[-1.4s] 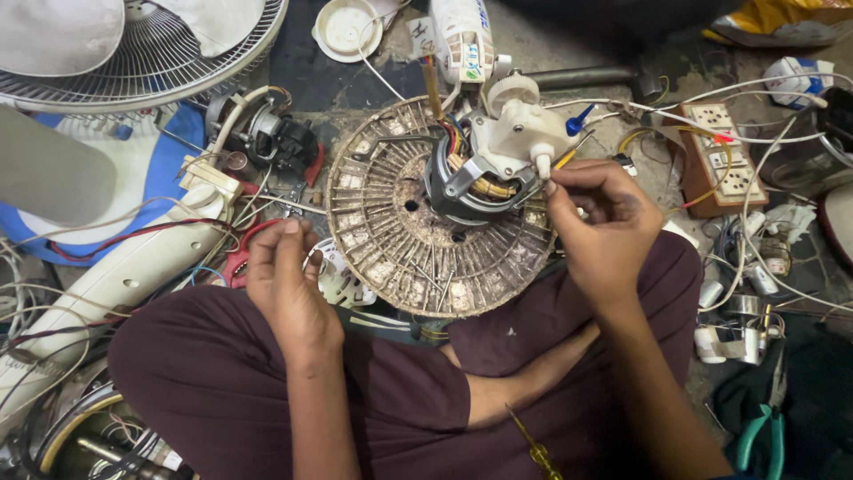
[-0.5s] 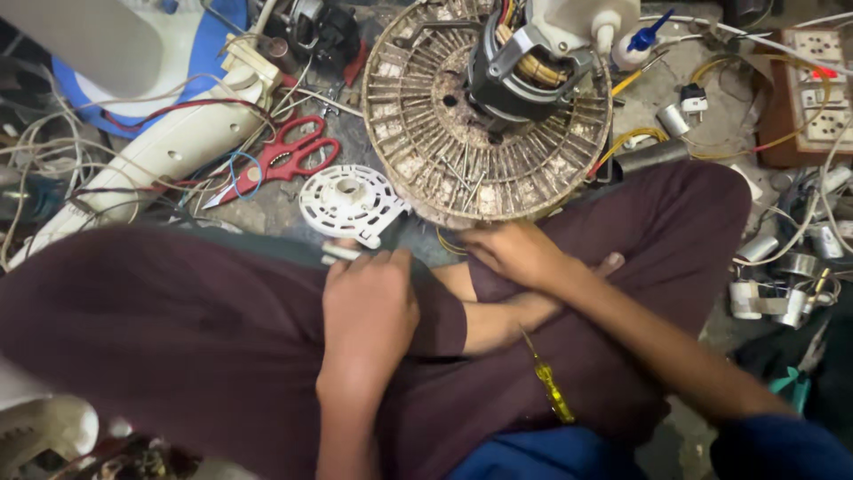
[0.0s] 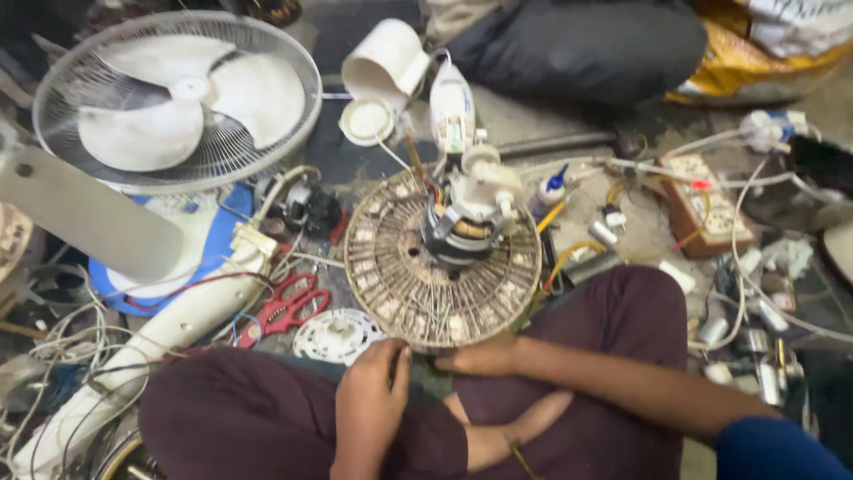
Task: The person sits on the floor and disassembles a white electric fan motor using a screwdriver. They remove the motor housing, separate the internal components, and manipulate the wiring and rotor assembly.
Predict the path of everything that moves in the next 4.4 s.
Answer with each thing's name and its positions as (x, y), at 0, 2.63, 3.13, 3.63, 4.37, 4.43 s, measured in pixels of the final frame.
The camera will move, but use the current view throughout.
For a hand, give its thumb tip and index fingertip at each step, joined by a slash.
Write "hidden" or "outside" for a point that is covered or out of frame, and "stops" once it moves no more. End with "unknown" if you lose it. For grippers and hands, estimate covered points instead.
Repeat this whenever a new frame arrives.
long metal screw: hidden hidden hidden (503, 327) (458, 321) (458, 321)
right hand: (441, 372)/(431, 353) (493, 315)/(490, 307) (515, 325)/(505, 333) (508, 347)/(512, 338) (474, 340)/(470, 318) (469, 332)/(466, 312)

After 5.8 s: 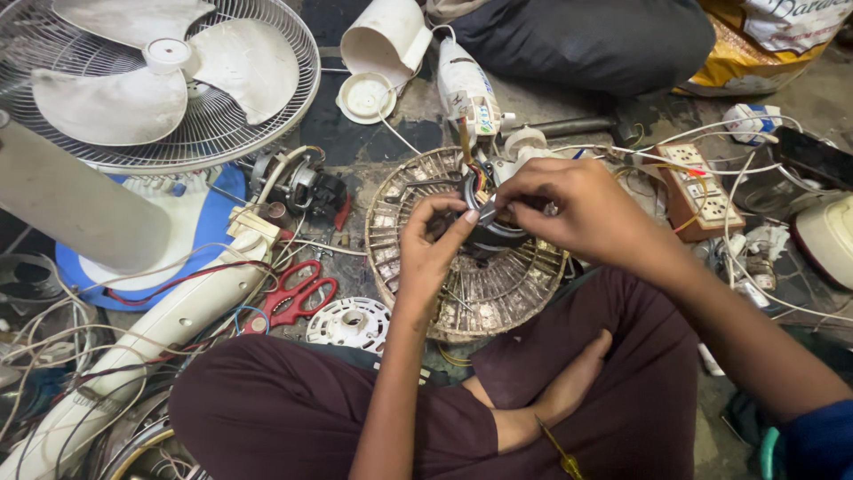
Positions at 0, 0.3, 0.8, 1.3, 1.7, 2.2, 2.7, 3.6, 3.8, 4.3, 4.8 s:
long metal screw: hidden hidden hidden (458, 291) (534, 299) (513, 302) (509, 305) hidden hidden (483, 147) (489, 150)
left hand: (471, 218)/(463, 209) (467, 214)/(461, 208) (378, 198)/(391, 200) (364, 203)/(373, 203) (398, 208)/(397, 203) (430, 211)/(426, 202) (419, 204)/(420, 201) (441, 209)/(429, 189) (506, 247)/(461, 163) (507, 228)/(469, 160) (514, 231)/(479, 162)
right hand: (514, 214)/(503, 198) (513, 210)/(503, 195) (503, 248)/(494, 225) (469, 300)/(471, 287) (528, 313)/(524, 288) (537, 305)/(529, 289) (513, 309)/(512, 296) (549, 304)/(543, 295) (611, 205)/(611, 193) (500, 132)/(486, 126) (503, 140)/(494, 130)

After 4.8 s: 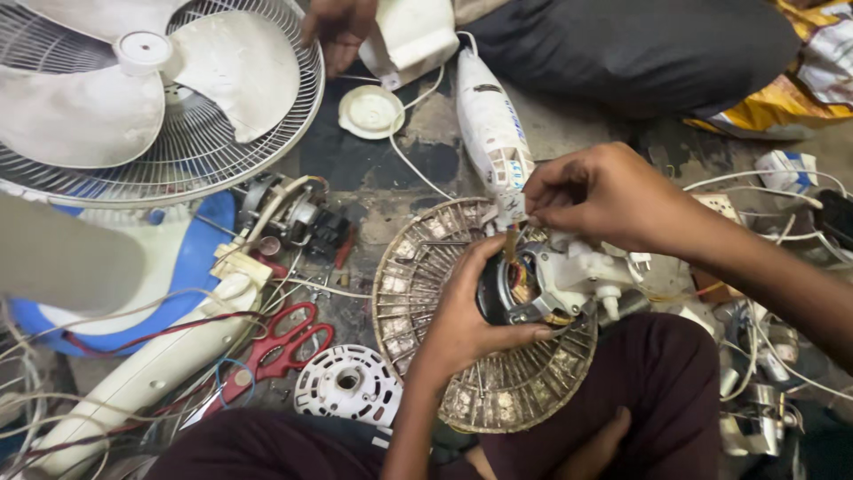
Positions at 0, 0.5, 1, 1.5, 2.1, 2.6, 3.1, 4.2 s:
fan motor with white plastic gearbox: (536, 283) (550, 283) (538, 282) (540, 289) (543, 310) stops
left hand: (549, 340)/(507, 236) (551, 340)/(509, 235) (543, 347)/(497, 230) (538, 359)/(490, 227) (450, 277)/(467, 259) outside outside outside
right hand: (543, 221)/(531, 205) (546, 245)/(539, 235) (534, 233)/(533, 226) (516, 240)/(510, 227) (694, 234)/(686, 242) (490, 414)/(484, 400) (551, 453)/(532, 448) outside

